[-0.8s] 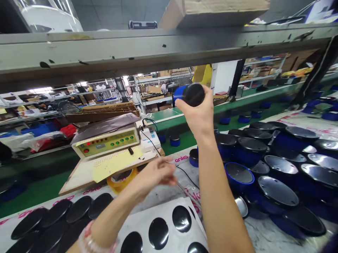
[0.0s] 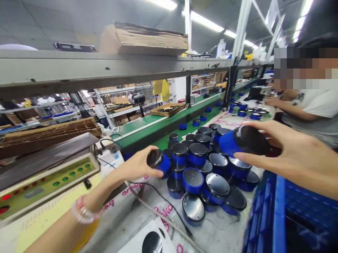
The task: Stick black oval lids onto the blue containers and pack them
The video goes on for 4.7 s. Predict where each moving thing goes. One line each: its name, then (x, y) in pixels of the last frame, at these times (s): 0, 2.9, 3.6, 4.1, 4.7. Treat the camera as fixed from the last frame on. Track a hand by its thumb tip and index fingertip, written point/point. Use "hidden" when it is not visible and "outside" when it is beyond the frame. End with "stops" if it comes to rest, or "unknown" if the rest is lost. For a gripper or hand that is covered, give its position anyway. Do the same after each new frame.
left hand: (163, 174)/(161, 153) outside unknown
right hand: (234, 152)/(238, 128) (128, 195)/(133, 190) outside outside unknown

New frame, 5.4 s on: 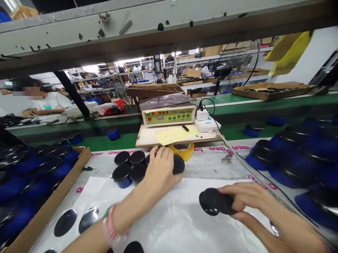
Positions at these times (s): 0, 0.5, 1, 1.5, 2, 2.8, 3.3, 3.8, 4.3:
blue container with black top: (176, 165) (194, 238) (193, 242) (192, 241) (191, 237) (142, 231) hidden hidden hidden
black oval lid: (212, 202) (196, 227) (194, 232) (194, 232) (194, 231) (141, 233) hidden hidden hidden
left hand: (180, 176)/(174, 159) outside/(183, 207) outside/(184, 207) (196, 251)/(184, 208) (183, 147)/(195, 153) (184, 161)/(187, 159) (188, 159)/(191, 155) (179, 152)/(183, 152) (181, 148)/(187, 149)
right hand: (233, 213)/(232, 210) (208, 209)/(211, 225) (201, 211)/(208, 229) (200, 215)/(208, 231) (194, 212)/(212, 231) unknown

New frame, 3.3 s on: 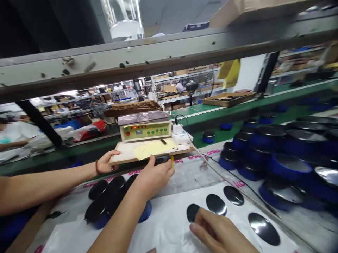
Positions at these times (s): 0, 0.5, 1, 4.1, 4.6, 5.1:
left hand: (168, 175)/(171, 169) (161, 168)/(166, 167) (162, 164)/(169, 164) (166, 172)/(179, 165) (170, 166)/(178, 160) (165, 145)/(177, 148)

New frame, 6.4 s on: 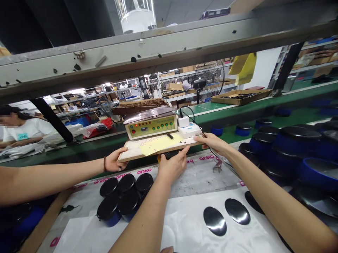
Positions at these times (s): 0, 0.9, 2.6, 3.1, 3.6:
left hand: (167, 146)/(178, 141) (160, 149)/(171, 145) unknown
right hand: (192, 138)/(196, 138) (192, 140)/(195, 140) (222, 116)/(224, 113) unknown

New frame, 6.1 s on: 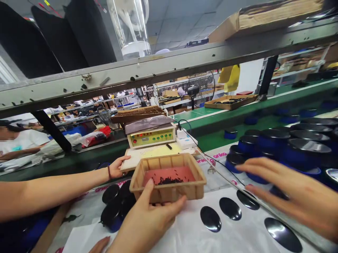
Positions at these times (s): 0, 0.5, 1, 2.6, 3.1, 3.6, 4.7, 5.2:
wooden board with control box: (160, 150) (160, 150) (160, 150) (155, 135) (156, 136) stops
yellow tape roll: (169, 167) (169, 167) (169, 167) (169, 167) (191, 156) (199, 164) hidden hidden
right hand: (246, 185)/(234, 168) (211, 194)/(206, 189) (193, 209)/(181, 193) (191, 125)/(188, 127) (191, 127)/(189, 127) stops

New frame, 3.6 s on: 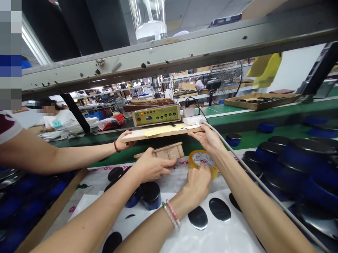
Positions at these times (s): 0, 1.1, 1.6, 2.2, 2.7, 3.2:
wooden board with control box: (164, 130) (164, 130) (164, 130) (164, 132) (166, 139) (164, 147)
yellow tape roll: (203, 164) hidden hidden (169, 160) (168, 159) (168, 162)
right hand: (200, 125)/(200, 125) (201, 125)/(200, 124) (201, 126)/(201, 125) (200, 128)/(200, 126) (202, 133)/(198, 135) (197, 143)/(194, 146)

